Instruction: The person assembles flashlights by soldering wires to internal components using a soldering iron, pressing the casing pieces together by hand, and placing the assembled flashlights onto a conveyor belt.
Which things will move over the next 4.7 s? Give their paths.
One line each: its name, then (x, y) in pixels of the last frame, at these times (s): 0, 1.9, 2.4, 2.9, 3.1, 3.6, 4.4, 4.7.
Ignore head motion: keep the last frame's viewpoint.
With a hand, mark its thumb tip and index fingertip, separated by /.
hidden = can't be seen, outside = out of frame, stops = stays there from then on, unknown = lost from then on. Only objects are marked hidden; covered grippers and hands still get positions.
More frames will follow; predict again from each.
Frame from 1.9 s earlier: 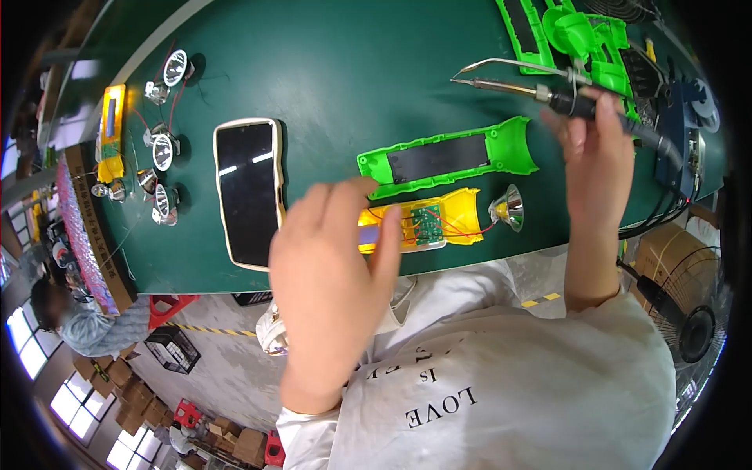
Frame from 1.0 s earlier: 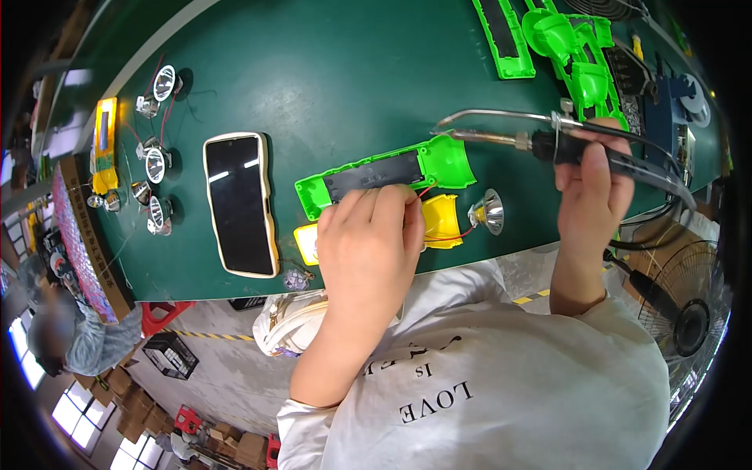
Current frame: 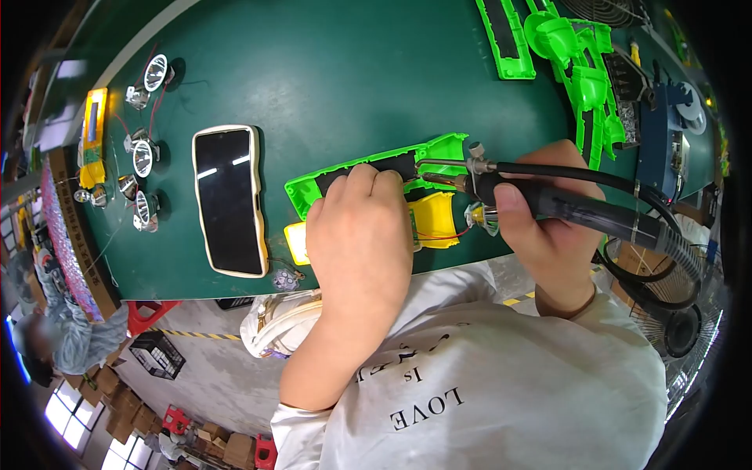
soldering iron with solder feed tube: (508, 192) (493, 193) (491, 191) (489, 190) (488, 190) (579, 178) (552, 154) (505, 191)
left hand: (389, 200)/(388, 196) (383, 190)/(377, 185) (383, 187)/(379, 183) (385, 187)/(380, 182) (383, 186)/(379, 182) (384, 185)/(378, 193) (386, 186)/(383, 187) (384, 185)/(378, 179)

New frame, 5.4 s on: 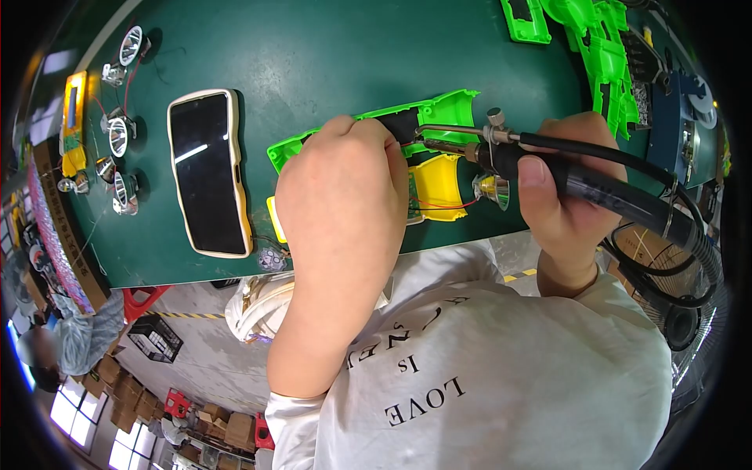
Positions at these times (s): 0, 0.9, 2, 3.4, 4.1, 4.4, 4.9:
soldering iron with solder feed tube: (508, 160) (540, 159) (614, 79) (621, 94) (606, 85) (613, 94) (600, 80)
green flashlight casing half: (376, 127) (377, 128) (392, 157) outside outside stops
yellow flashlight half with circuit board and reflector: (414, 195) (414, 195) (414, 195) outside outside stops
yellow flashlight half with circuit board and reflector: (74, 123) (74, 123) (74, 123) (74, 123) (71, 118) (58, 129) (129, 136)
left hand: (382, 150)/(374, 147) (383, 149)/(375, 157) (349, 164)/(360, 128) unknown
right hand: (507, 164)/(532, 148) (566, 159)/(576, 130) (644, 85)/(633, 77) (635, 91)/(625, 89) (627, 91)/(623, 80) (626, 93)/(626, 81) (630, 87)/(625, 77)

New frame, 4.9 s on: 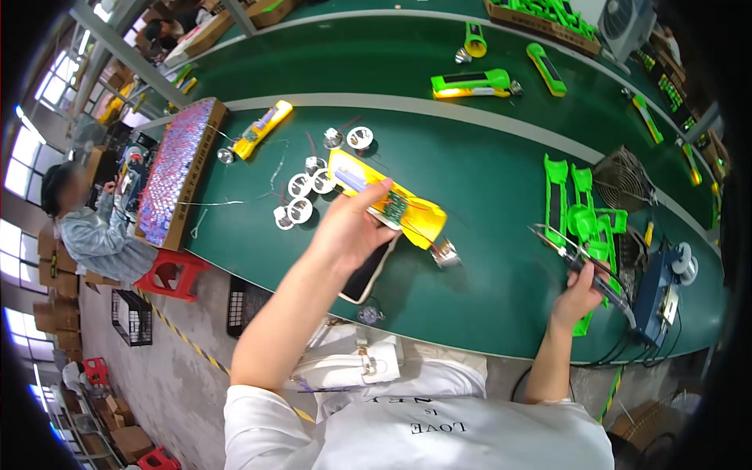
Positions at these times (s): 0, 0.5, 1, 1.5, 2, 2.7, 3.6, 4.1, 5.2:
soldering iron with solder feed tube: (576, 261) (586, 265) (615, 272) (624, 274) (613, 260) (606, 258) (566, 246) (500, 255) (506, 243)
yellow flashlight half with circuit board and reflector: (388, 200) (460, 274) (459, 279) (459, 279) (459, 279) (494, 302) (449, 302) stops
green flashlight casing half: (556, 200) (556, 200) (556, 200) (509, 203) (473, 256) (463, 262) stops
left hand: (382, 179)/(391, 182) (454, 279)/(467, 277) (504, 317)/(503, 302) (493, 195)/(493, 190) (458, 273)/(468, 249) (504, 301)/(507, 279) (426, 286)/(430, 278) (414, 270)/(417, 264) (421, 293)/(428, 274)
right hand: (591, 262)/(591, 258) (597, 260)/(594, 261) (622, 280)/(621, 278) (628, 279)/(629, 275) (620, 271)/(616, 264) (616, 268)/(610, 260) (587, 245)/(576, 234) (511, 246)/(510, 243) (522, 230)/(511, 236)

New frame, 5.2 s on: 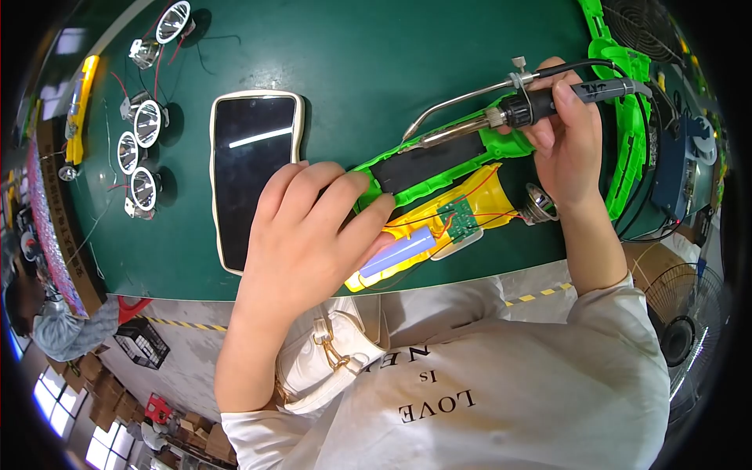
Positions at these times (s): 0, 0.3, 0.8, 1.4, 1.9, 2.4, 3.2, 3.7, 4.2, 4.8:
soldering iron with solder feed tube: (528, 108) (529, 109) (528, 110) (531, 109) (527, 108) (511, 143) (518, 147) (513, 152) stops
left hand: (381, 237)/(382, 200) (377, 227)/(387, 190) (358, 210)/(346, 201) (366, 216)/(367, 204) (369, 207)/(371, 195) (356, 213)/(358, 201) (373, 196)/(375, 188) (374, 199)/(377, 187) unknown
right hand: (559, 82)/(534, 93) (562, 82)/(534, 94) (561, 83)/(531, 93) (565, 83)/(534, 91) (562, 79)/(534, 83) (540, 117)/(533, 114) (546, 129)/(542, 120) (532, 139)/(532, 125) stops

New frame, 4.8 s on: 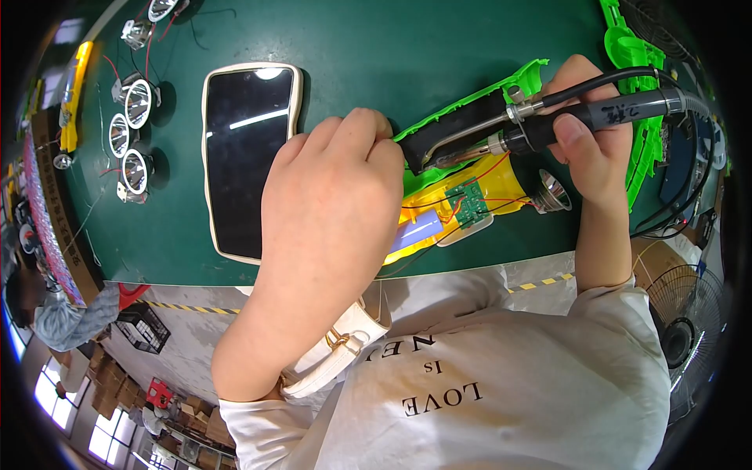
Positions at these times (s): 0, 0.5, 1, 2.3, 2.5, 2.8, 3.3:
soldering iron with solder feed tube: (530, 134) (534, 132) (666, 62) (649, 56) (648, 57) (636, 84) (531, 134)
right hand: (552, 123)/(551, 105) (567, 112)/(558, 94) (681, 75)/(659, 72) (672, 69)/(643, 50) (672, 70)/(643, 49) (665, 81)/(636, 64) (552, 124)/(551, 106)

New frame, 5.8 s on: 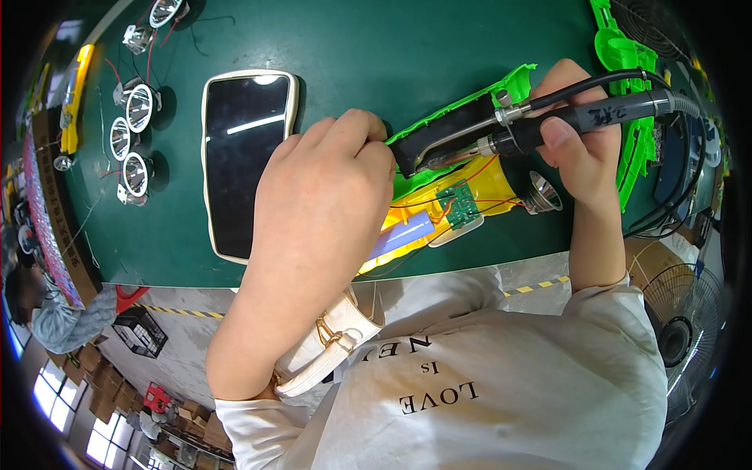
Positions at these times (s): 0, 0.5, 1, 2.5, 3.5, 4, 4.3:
soldering iron with solder feed tube: (518, 136) (578, 84) (569, 64) (611, 74) (591, 64) (601, 68) (608, 71)
right hand: (541, 128)/(538, 109) (609, 67)/(585, 67) (597, 54)/(567, 49) (653, 90)/(617, 53) (625, 63)/(610, 62) unknown

